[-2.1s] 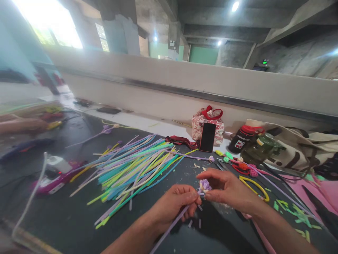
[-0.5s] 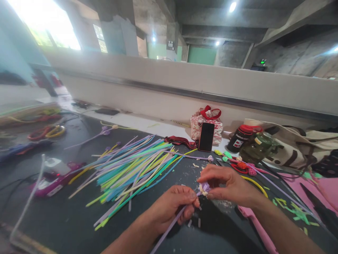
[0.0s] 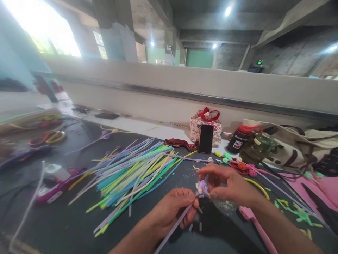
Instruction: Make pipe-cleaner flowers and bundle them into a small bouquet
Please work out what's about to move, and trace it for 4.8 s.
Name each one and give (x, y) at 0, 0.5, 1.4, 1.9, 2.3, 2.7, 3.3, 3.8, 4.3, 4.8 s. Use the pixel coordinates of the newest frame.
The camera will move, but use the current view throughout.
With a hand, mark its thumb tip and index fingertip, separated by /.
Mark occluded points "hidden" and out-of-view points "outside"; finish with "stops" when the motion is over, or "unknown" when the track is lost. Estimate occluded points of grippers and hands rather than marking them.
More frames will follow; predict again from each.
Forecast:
purple pipe-cleaner flower with long stem: (195, 198) (195, 196) (193, 192) (194, 188) (195, 189) (195, 188) (195, 189) (195, 189) (196, 197) (190, 192)
left hand: (195, 194)/(197, 207) (195, 199)/(192, 207) (193, 190)/(192, 202) (192, 186)/(193, 199) (191, 189)/(191, 203) (191, 188)/(192, 201) (191, 190)/(193, 202) (194, 187)/(193, 199) (196, 192)/(198, 204) (193, 188)/(190, 196)
right hand: (208, 193)/(198, 177) (205, 192)/(197, 179) (208, 192)/(202, 187) (204, 191)/(201, 172) (200, 191)/(197, 180) (202, 190)/(197, 179) (201, 188)/(195, 179) (202, 186)/(194, 175) (204, 188)/(197, 183) (206, 181)/(199, 174)

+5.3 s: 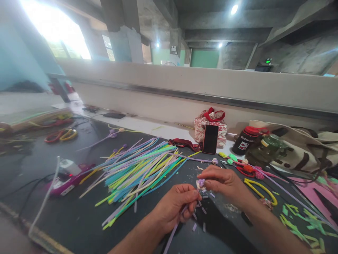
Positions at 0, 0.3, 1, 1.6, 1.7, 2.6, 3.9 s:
purple pipe-cleaner flower with long stem: (196, 192) (198, 194) (200, 197) (191, 186) (192, 185) (207, 188) (199, 191)
left hand: (199, 193)/(198, 200) (201, 194)/(200, 202) (202, 195)/(201, 204) (192, 184)/(195, 191) (194, 184)/(197, 191) (215, 177)/(214, 180) (206, 185)/(204, 186)
right hand: (205, 185)/(198, 182) (205, 180)/(197, 182) (202, 177)/(199, 184) (215, 179)/(215, 183) (213, 176)/(212, 181) (250, 183)/(247, 185) (279, 199)/(281, 206)

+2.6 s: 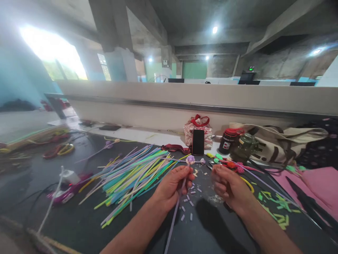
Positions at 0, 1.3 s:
purple pipe-cleaner flower with long stem: (185, 178) (179, 181)
left hand: (190, 169)/(191, 172) (184, 175)/(183, 178)
right hand: (215, 170)/(216, 173) (246, 184)/(248, 189)

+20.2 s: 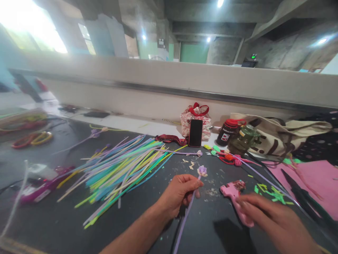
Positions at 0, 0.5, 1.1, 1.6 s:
purple pipe-cleaner flower with long stem: (196, 186) (204, 191) (186, 175) (171, 168)
left hand: (201, 181)/(202, 187) (208, 191)/(204, 200) (190, 168)/(190, 173) (173, 162)/(176, 162)
right hand: (245, 209)/(237, 208) (210, 191)/(206, 166) (220, 172)/(217, 168) (184, 154)/(185, 152)

